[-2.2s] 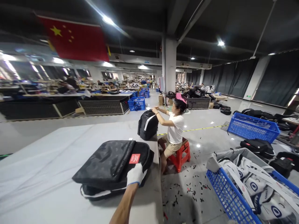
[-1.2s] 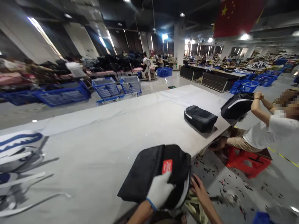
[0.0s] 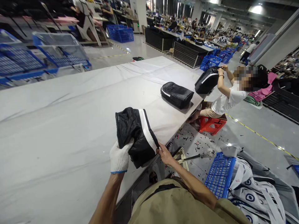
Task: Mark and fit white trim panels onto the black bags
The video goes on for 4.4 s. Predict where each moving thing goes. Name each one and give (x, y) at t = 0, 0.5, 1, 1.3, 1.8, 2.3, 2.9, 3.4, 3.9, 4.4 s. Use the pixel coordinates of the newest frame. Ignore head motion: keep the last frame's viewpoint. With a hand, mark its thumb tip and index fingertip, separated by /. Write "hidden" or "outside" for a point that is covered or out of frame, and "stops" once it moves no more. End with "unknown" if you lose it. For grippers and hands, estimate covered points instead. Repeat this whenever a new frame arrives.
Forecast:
black bag with red label and white NEW YORK panel: (137, 136) (136, 140) (133, 142) (141, 150) (150, 141) (150, 142) (175, 173) (200, 181) (215, 153) (205, 153)
left hand: (134, 138)/(130, 135) (134, 144)/(131, 140) (133, 154)/(130, 149) (128, 167)/(127, 158) (136, 142)/(134, 139) (135, 146)/(134, 143) (173, 140)/(171, 140) (200, 166)/(209, 154) (211, 140)/(210, 143) (209, 140)/(202, 144)
right hand: (157, 149)/(157, 141) (158, 149)/(153, 139) (147, 128)/(150, 127) (167, 135)/(168, 143) (172, 131)/(173, 138) (178, 148)/(177, 147) (183, 149)/(180, 143) (223, 176)/(219, 174) (220, 142)/(225, 152) (216, 137)/(218, 146)

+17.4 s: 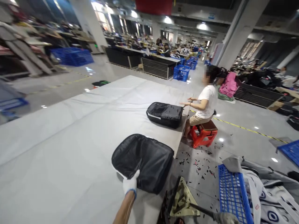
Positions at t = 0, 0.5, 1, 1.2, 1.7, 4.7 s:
black bag with white zipper trim: (143, 162) outside outside outside outside outside
left hand: (139, 170)/(134, 172) outside outside outside outside outside

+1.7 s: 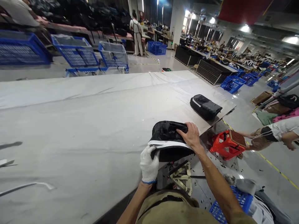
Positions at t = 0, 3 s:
black bag with white zipper trim: (171, 141) (218, 181)
left hand: (156, 151)/(155, 148) (195, 187)/(200, 197)
right hand: (178, 129)/(184, 126) (247, 206)/(245, 196)

